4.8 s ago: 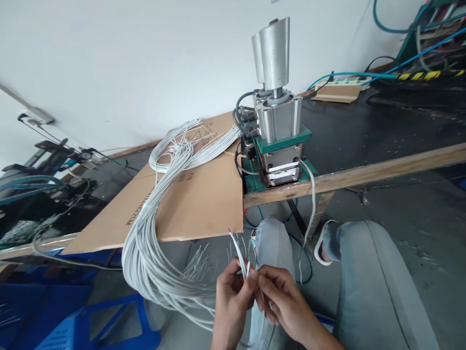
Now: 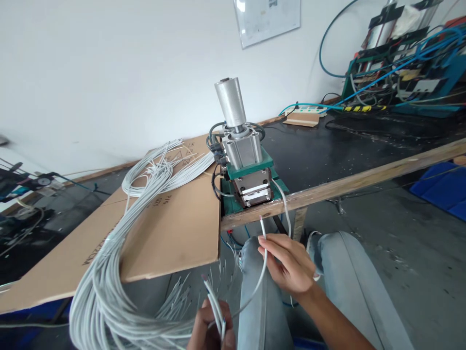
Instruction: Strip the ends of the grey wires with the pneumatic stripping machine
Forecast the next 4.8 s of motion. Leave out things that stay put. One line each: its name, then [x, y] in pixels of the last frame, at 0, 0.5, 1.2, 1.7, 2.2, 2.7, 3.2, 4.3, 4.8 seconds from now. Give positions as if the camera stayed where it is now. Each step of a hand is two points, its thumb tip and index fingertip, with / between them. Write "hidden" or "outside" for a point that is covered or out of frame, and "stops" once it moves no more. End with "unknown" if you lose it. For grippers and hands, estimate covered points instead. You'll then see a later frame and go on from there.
grey wire: hidden [226, 294] [239, 284] [243, 337] [240, 319] outside outside [246, 342] [252, 288]
grey wire: hidden [224, 292] [231, 295] [221, 295] [216, 304] [235, 294] [217, 306] [223, 297] [220, 279]
grey wire: hidden [223, 290] [229, 293] [220, 293] [215, 300] [234, 297] [216, 304] [221, 295] [220, 282]
right hand: [265, 249]/[257, 244] [249, 283]/[234, 268] [244, 272]/[235, 273] [234, 308]/[240, 338] [239, 318]/[256, 339] [246, 325]/[253, 348] [238, 320]/outside [242, 313]/[242, 347] [255, 269]/[241, 276]

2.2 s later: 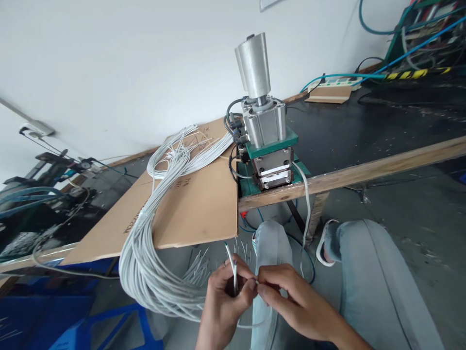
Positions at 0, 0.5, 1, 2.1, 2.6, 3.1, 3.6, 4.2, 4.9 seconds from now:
grey wire: [256, 287] [269, 320] [256, 313] [263, 305] [269, 262] [273, 226] [272, 206] stops
grey wire: [234, 272] [252, 266] [235, 274] [240, 268] [238, 252] [236, 232] [217, 214] [214, 215] hidden
grey wire: [233, 269] [250, 268] [234, 272] [239, 266] [239, 254] [238, 240] [219, 240] [218, 242] hidden
left hand: [256, 277]/[255, 291] [249, 290]/[258, 291] [251, 275]/[249, 292] [250, 271]/[253, 281] unknown
right hand: [255, 286]/[272, 304] [262, 293]/[268, 311] [255, 288]/[253, 314] [258, 282]/[258, 309] [271, 246]/[257, 251] [284, 222]/[271, 211] [281, 189]/[271, 181] stops

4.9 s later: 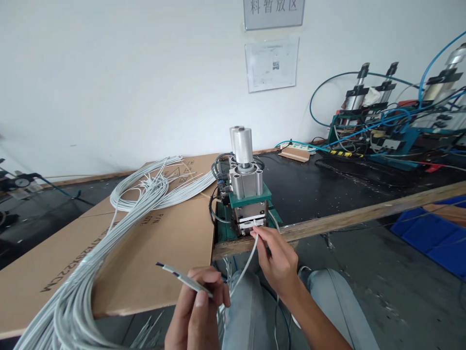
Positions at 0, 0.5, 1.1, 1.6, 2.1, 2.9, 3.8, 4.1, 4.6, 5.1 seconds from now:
grey wire: [250, 257] [250, 315] hidden hidden hidden hidden hidden hidden hidden hidden
grey wire: hidden hidden [219, 340] outside outside outside outside outside outside outside
grey wire: hidden hidden [213, 339] outside outside outside outside outside outside outside
right hand: [259, 237]/[251, 229] [258, 300]/[249, 290] outside/[216, 345] [242, 335]/outside outside outside outside outside outside outside

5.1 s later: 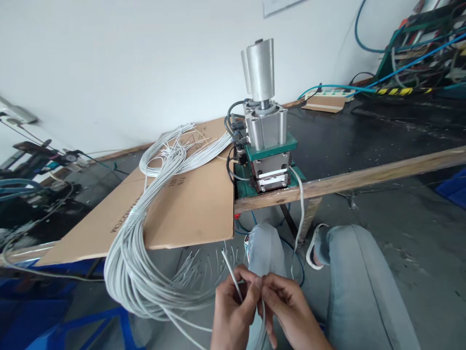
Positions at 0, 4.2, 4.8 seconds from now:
grey wire: [263, 311] [243, 279] hidden
grey wire: [233, 277] [214, 286] [245, 267]
left hand: [264, 274]/[260, 294] [222, 281]/[234, 298] [252, 281]/[261, 275]
right hand: [262, 288]/[259, 306] [251, 268]/[243, 264] [251, 267]/[245, 268]

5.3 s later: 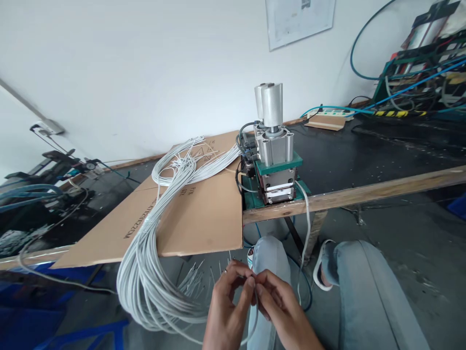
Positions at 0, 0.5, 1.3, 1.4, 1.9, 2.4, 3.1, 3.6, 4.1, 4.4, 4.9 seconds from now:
grey wire: [256, 306] [254, 298] [272, 335] [271, 326] [264, 318] [264, 320] [264, 321] [266, 321] [266, 322] [266, 319] [267, 317]
left hand: [252, 274]/[255, 285] [255, 282]/[260, 292] [251, 303]/[262, 307] [257, 298]/[261, 302] [260, 280]/[259, 299] [255, 285]/[260, 300] [258, 281]/[259, 293] stops
right hand: [254, 283]/[253, 299] [255, 291]/[260, 308] [264, 301]/[274, 317] [261, 298]/[270, 313] [262, 291]/[262, 308] [261, 293]/[262, 310] [261, 296]/[261, 312] [262, 292]/[263, 310] stops

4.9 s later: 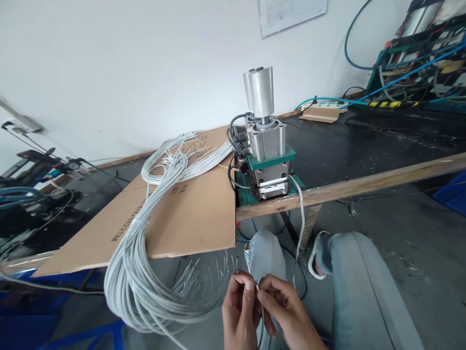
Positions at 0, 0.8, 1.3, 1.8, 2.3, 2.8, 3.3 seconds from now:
grey wire: [262, 315] [263, 314] [262, 269] [275, 233] [268, 220] stops
right hand: [259, 291]/[261, 307] [261, 288]/[262, 306] [269, 254]/[263, 256] [283, 222]/[273, 212] [279, 200]/[270, 193] stops

